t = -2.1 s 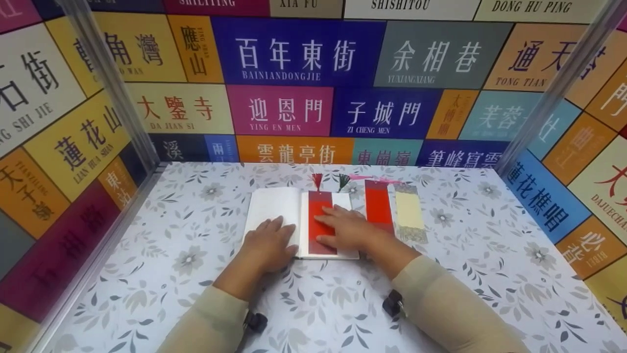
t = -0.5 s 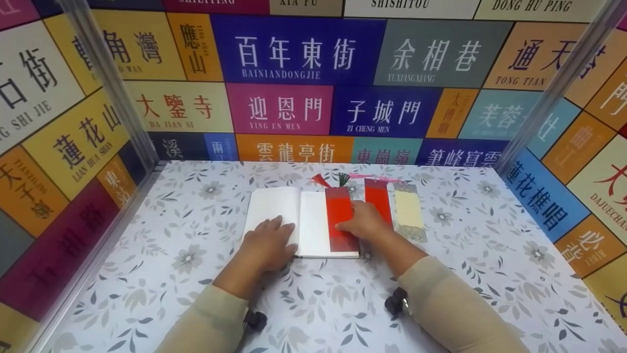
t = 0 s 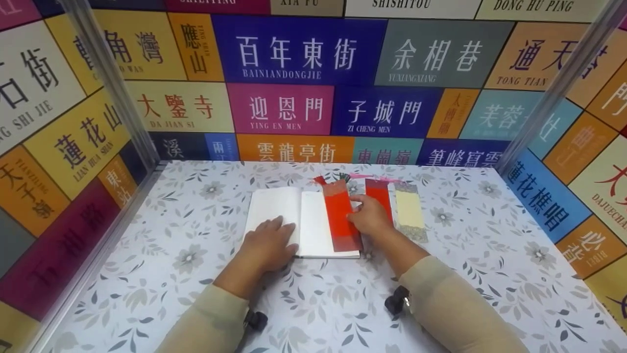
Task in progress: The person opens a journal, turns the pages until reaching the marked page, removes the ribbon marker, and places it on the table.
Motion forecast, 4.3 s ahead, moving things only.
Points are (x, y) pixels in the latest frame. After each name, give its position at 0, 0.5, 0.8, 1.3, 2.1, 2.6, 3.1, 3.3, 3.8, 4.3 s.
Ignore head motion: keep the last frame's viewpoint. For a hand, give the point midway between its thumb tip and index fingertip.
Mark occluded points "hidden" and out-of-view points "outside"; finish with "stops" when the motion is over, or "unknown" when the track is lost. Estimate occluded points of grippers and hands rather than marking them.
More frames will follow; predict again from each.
red bookmark with tassel: (341, 217) (349, 212) (360, 204) (395, 196) (437, 200) (442, 210) stops
right hand: (355, 202) (365, 197) (377, 192) (413, 186) (455, 190) (463, 198) (459, 196) (450, 194) (420, 191) (383, 200)

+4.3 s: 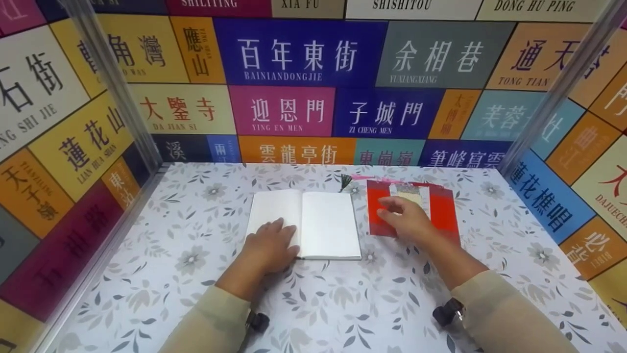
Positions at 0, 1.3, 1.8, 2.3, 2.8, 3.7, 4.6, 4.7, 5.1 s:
right hand: (384, 201) (347, 242) (349, 247) (352, 242) (352, 238) (350, 224) (321, 208) (319, 208) (318, 203)

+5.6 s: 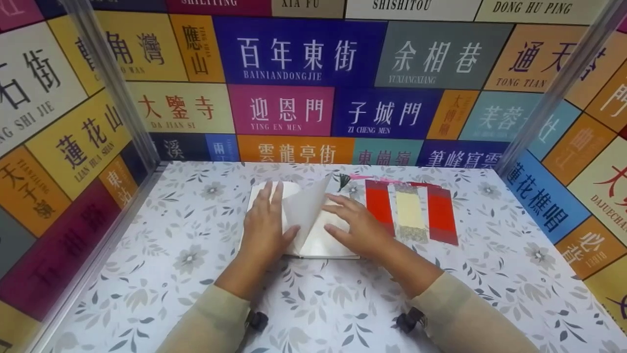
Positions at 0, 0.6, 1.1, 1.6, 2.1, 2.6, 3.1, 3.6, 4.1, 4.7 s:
left hand: (296, 201) (295, 208) (295, 216) (297, 222) (298, 228) unknown
right hand: (329, 212) (341, 226) (343, 241) (345, 242) (345, 242) (349, 242) (350, 238) (344, 219) (333, 210) (316, 204)

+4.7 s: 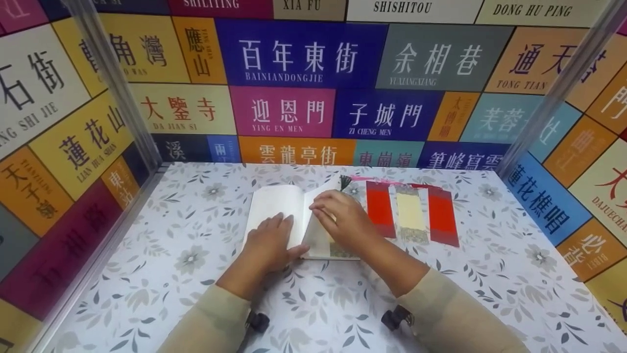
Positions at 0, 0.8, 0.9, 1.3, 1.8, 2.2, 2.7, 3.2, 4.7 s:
cream bookmark with green tassel: (341, 245) (341, 245) (341, 245) (341, 245) (341, 225) (343, 225) (343, 223) (348, 220) (406, 201)
left hand: (306, 226) (301, 211) (303, 213) (305, 222) (305, 230) stops
right hand: (317, 205) (333, 203) (334, 204) (333, 210) (332, 225) (339, 226) (352, 221) (364, 214) (424, 195)

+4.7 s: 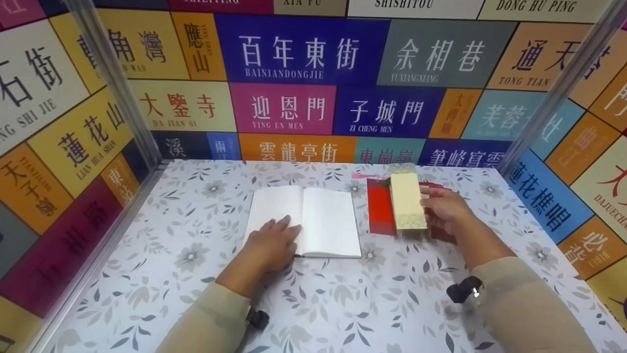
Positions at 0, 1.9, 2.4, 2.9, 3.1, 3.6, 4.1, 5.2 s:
dark-covered journal with white pages: (303, 222) (303, 222) (303, 220) (303, 220) (303, 220) (305, 218) (309, 218) (316, 220)
cream bookmark with green tassel: (408, 198) hidden (475, 219) stops
left hand: (304, 229) (299, 225) (288, 217) (271, 211) (270, 211) (272, 205) (287, 199) (319, 205)

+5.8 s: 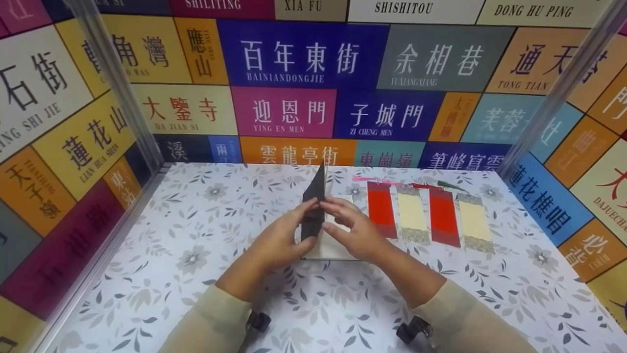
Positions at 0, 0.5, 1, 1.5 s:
dark-covered journal with white pages: (317, 221) (326, 219) (329, 222) (329, 226)
left hand: (322, 214) (320, 225) (318, 240) (317, 243)
right hand: (327, 210) (347, 213) (351, 229) (353, 239)

